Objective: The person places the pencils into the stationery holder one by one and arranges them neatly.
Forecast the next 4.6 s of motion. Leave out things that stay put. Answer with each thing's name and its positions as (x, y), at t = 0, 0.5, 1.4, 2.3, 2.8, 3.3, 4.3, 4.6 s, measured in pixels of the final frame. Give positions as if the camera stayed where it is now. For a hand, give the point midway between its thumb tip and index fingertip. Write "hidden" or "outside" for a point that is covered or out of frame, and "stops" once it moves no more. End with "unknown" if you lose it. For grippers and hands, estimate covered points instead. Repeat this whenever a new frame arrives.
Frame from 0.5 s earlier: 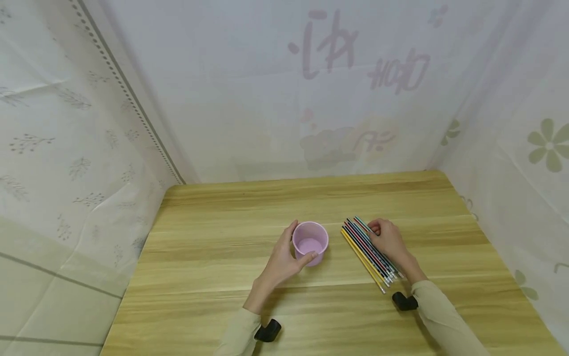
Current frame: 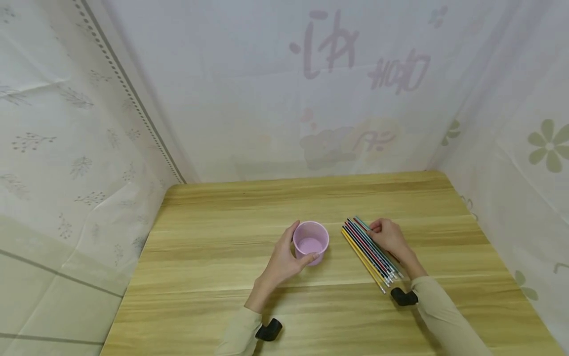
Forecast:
teal striped pencil: (380, 246) (376, 236) (351, 209) (321, 190) (312, 205) (309, 220) (305, 229) (305, 229)
right hand: (365, 233) (362, 225) (340, 200) (316, 180) (306, 195) (301, 211) (307, 219) (322, 212)

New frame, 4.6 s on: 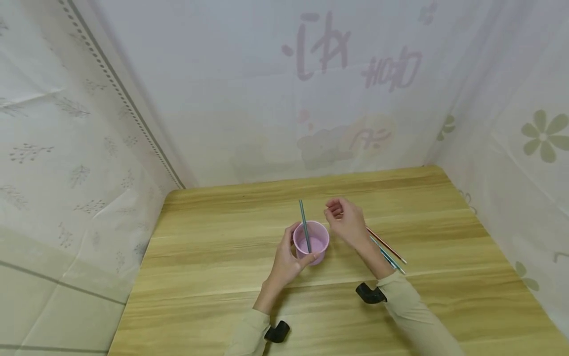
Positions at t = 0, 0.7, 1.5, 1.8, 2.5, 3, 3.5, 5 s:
red striped pencil: (380, 240) (379, 241) (378, 242) (379, 240) (369, 221) (355, 214) (343, 198) (312, 225)
right hand: (321, 210) (354, 210) (361, 225) (362, 225) (357, 208) (347, 196) (341, 184) (305, 210)

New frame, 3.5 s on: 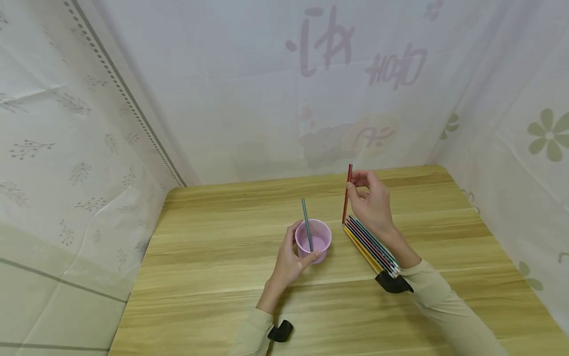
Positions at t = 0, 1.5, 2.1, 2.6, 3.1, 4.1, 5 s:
red striped pencil: (347, 196) (315, 222) stops
right hand: (344, 181) (308, 208) (305, 213) (324, 208) (351, 206) (365, 230) (364, 229)

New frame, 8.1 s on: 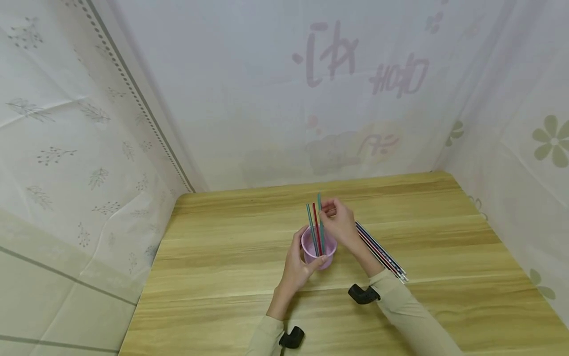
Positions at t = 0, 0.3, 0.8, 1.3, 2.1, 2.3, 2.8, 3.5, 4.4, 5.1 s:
dark navy pencil: (382, 248) (382, 248) hidden hidden (381, 249) (381, 250) (380, 245) (366, 228) (337, 205) (326, 215)
right hand: (315, 211) (315, 216) (338, 215) (359, 220) (365, 238) (365, 238) (366, 235) (353, 216) (332, 193) (321, 204)

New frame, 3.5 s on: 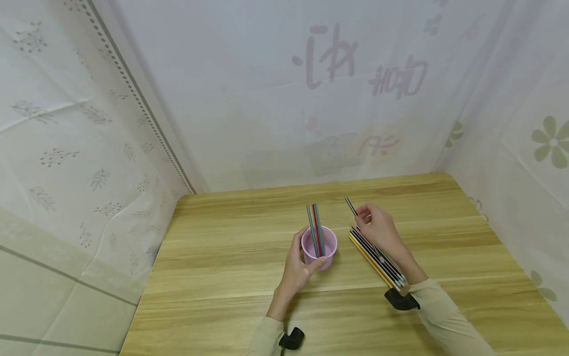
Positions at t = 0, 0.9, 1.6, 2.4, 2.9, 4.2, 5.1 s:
dark navy pencil: (365, 228) (336, 205) (325, 215) (320, 230) stops
right hand: (353, 217) (331, 193) (320, 205) (319, 219) (337, 219) (366, 237) (364, 224)

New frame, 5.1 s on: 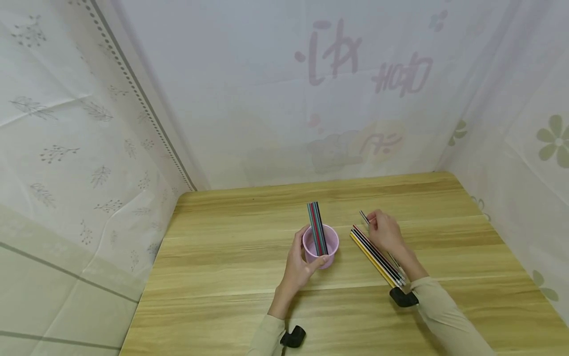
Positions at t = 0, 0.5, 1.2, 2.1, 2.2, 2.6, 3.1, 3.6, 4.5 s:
black striped pencil: (381, 242) (368, 233) (349, 208) (317, 218) (314, 220) (312, 224) (311, 230) stops
right hand: (366, 223) (358, 211) (344, 187) (310, 200) (308, 202) (304, 207) (307, 215) (325, 212) (358, 220)

